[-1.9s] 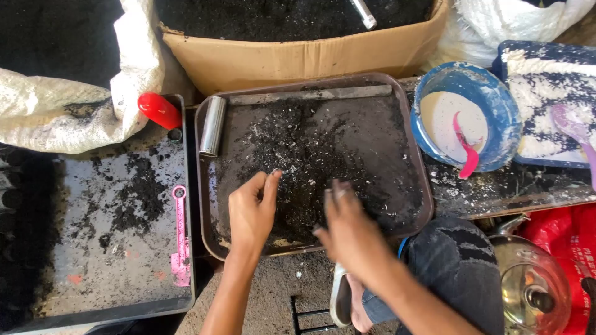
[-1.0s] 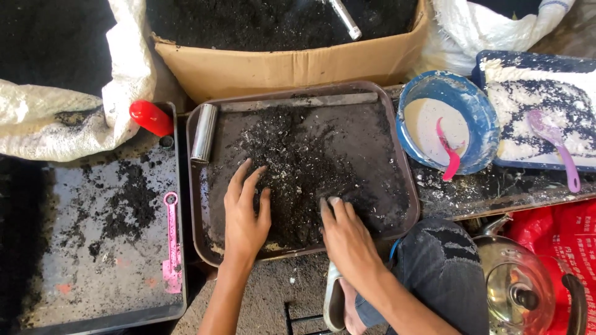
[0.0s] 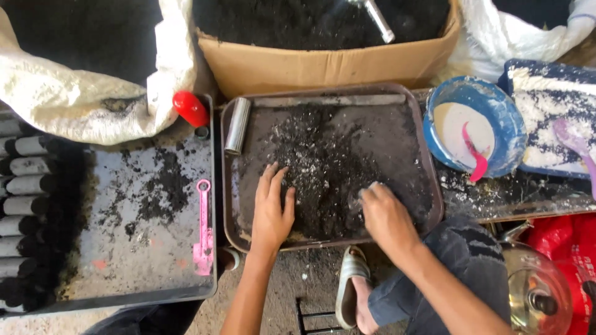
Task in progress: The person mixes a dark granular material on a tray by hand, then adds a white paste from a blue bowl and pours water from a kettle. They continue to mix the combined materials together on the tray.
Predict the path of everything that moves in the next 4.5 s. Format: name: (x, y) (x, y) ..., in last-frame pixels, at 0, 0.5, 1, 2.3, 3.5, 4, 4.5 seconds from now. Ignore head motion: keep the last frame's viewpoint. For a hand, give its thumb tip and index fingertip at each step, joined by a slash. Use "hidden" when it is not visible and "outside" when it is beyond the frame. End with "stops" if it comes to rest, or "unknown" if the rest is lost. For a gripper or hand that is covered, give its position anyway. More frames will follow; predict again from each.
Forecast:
steel kettle with black handle: (533, 290) (533, 290) (533, 290) (533, 290) (562, 329) outside outside
left hand: (292, 187)/(287, 168) (289, 185)/(284, 167) (287, 186)/(282, 168) (316, 181)/(304, 149) (307, 211)/(304, 187) (308, 215)/(297, 186) (290, 206)/(279, 181)
right hand: (363, 204)/(361, 199) (332, 185)/(333, 181) (304, 160)/(310, 170) (346, 177)/(349, 163) outside outside outside

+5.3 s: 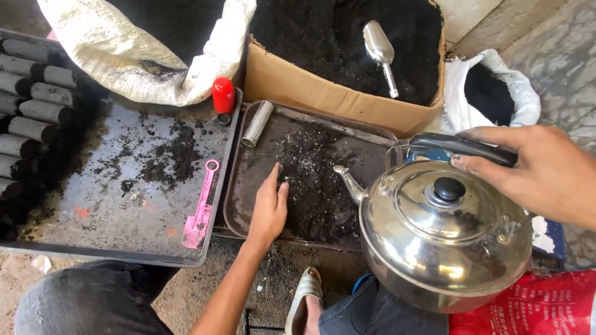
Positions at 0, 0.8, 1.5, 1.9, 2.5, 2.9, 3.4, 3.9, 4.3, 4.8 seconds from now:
steel kettle with black handle: (445, 233) (436, 217) outside outside outside (468, 314) stops
dark granular mixture: (312, 181) (312, 181) (312, 181) (312, 181) (312, 181) (312, 181) (317, 175) (306, 173) stops
left hand: (285, 182)/(277, 164) (285, 183)/(278, 165) (294, 185)/(285, 164) (298, 190)/(288, 167) (300, 196)/(293, 173) (306, 193)/(292, 170) (310, 171)/(297, 152) (301, 167)/(301, 155) (305, 173)/(302, 155) (306, 171)/(302, 157)
right hand: (457, 163)/(458, 141) (443, 151)/(440, 139) unknown

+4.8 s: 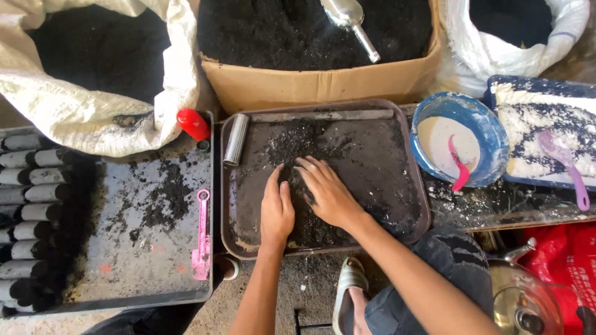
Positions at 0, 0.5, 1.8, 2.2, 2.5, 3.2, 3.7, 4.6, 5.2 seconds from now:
left hand: (284, 182)/(280, 166) (294, 182)/(291, 165) (296, 185)/(286, 167) (296, 183)/(287, 166) (294, 183)/(287, 167) (305, 158)/(279, 134) (306, 180)/(297, 163) (284, 163)/(266, 141) (272, 151)/(269, 148)
right hand: (301, 192)/(295, 170) (311, 206)/(304, 162) (314, 211)/(306, 173) (311, 194)/(305, 166) (313, 194)/(307, 176) (318, 198)/(314, 182) (321, 194)/(319, 178) stops

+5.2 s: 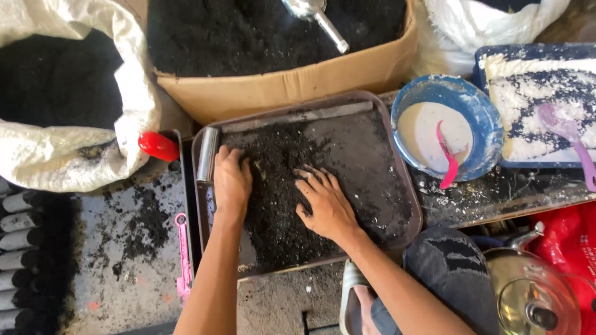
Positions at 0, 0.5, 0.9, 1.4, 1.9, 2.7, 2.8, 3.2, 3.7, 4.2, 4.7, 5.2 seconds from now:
dark granular mixture: (281, 194) (282, 194) (281, 189) (280, 196) (289, 186) (287, 193) (290, 192) (296, 195) stops
left hand: (246, 162)/(243, 159) (251, 171)/(256, 167) (273, 195)/(278, 190) (262, 207)/(238, 184) (289, 204)/(280, 187) (300, 218)/(255, 167) (292, 220)/(265, 162) (294, 212)/(279, 178) (293, 210)/(275, 176) (284, 205)/(273, 183) stops
right hand: (301, 203)/(297, 186) (301, 204)/(298, 187) (300, 205)/(298, 188) (301, 204)/(297, 186) (290, 189)/(270, 174) (284, 185)/(277, 175) (293, 189)/(284, 178) (308, 180)/(296, 173) (309, 168)/(300, 164) (310, 182)/(299, 176) (305, 186)/(302, 175) (314, 186)/(311, 177)

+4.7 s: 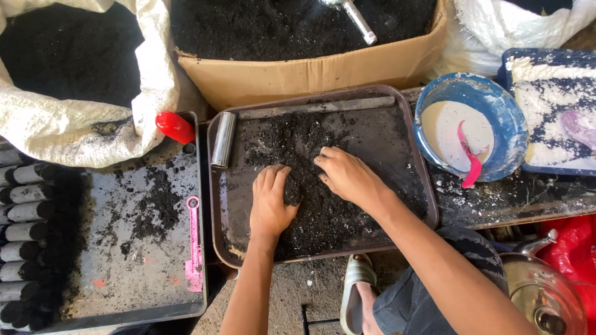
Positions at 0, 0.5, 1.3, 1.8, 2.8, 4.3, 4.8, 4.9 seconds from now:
right hand: (322, 177)/(319, 167) (330, 179)/(327, 169) (329, 165)/(328, 160) (333, 184)/(328, 172) (341, 161)/(334, 158) (315, 155)/(329, 177) (326, 166)/(316, 147) (326, 171)/(315, 156)

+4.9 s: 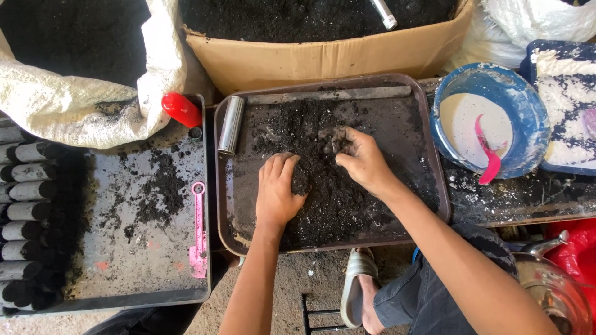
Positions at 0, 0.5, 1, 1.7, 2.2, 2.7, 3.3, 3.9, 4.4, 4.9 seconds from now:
dark granular mixture: (319, 171) (319, 171) (318, 172) (306, 170) stops
left hand: (309, 188)/(298, 161) (309, 187)/(298, 161) (307, 185)/(298, 162) (296, 186)/(296, 155) (304, 173)/(297, 148) (300, 171)/(288, 143) (289, 165)/(284, 140) (296, 167)/(287, 143) stops
right hand: (337, 161)/(327, 146) (327, 156)/(328, 145) (329, 153)/(331, 149) (305, 180)/(311, 143) (304, 208)/(304, 162) (300, 168)/(300, 157) (317, 193)/(310, 157) (309, 179)/(305, 146) (316, 200)/(313, 170) (318, 198)/(314, 170)

